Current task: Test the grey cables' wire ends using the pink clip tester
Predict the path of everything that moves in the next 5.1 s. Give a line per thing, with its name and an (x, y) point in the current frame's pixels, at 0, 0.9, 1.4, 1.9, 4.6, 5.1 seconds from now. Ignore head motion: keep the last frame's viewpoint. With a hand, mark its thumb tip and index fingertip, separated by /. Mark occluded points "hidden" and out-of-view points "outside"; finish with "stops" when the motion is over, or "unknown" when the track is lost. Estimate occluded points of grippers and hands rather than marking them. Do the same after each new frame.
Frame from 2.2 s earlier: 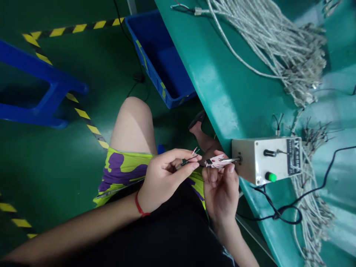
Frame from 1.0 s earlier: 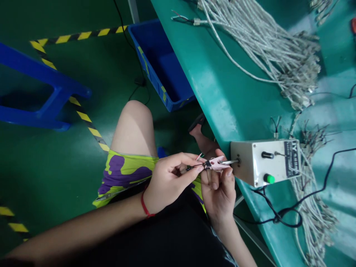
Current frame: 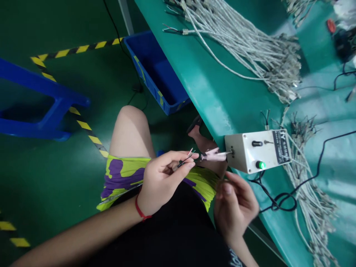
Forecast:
grey cable with exposed wire ends: hidden hidden hidden hidden outside (210, 210)

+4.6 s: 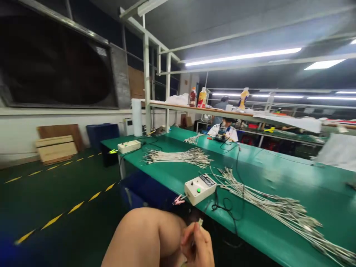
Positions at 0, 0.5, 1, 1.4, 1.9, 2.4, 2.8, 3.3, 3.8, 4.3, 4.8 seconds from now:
grey cable with exposed wire ends: (199, 224) (176, 210) (167, 204) (174, 207) (175, 206) (166, 207) (164, 208) (160, 204) (162, 203) stops
right hand: (197, 222)/(185, 241) (174, 217)/(169, 233) unknown

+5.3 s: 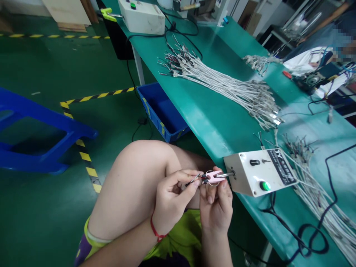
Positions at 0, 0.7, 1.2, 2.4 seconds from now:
grey cable with exposed wire ends: (187, 184) (188, 184) (188, 184) (182, 192)
left hand: (197, 182)/(197, 185) (198, 182)/(199, 186) (197, 181)/(198, 183) (192, 192)/(191, 192)
right hand: (222, 179)/(214, 169) (223, 180)/(214, 169) (229, 198)/(245, 196) (196, 196)/(197, 190)

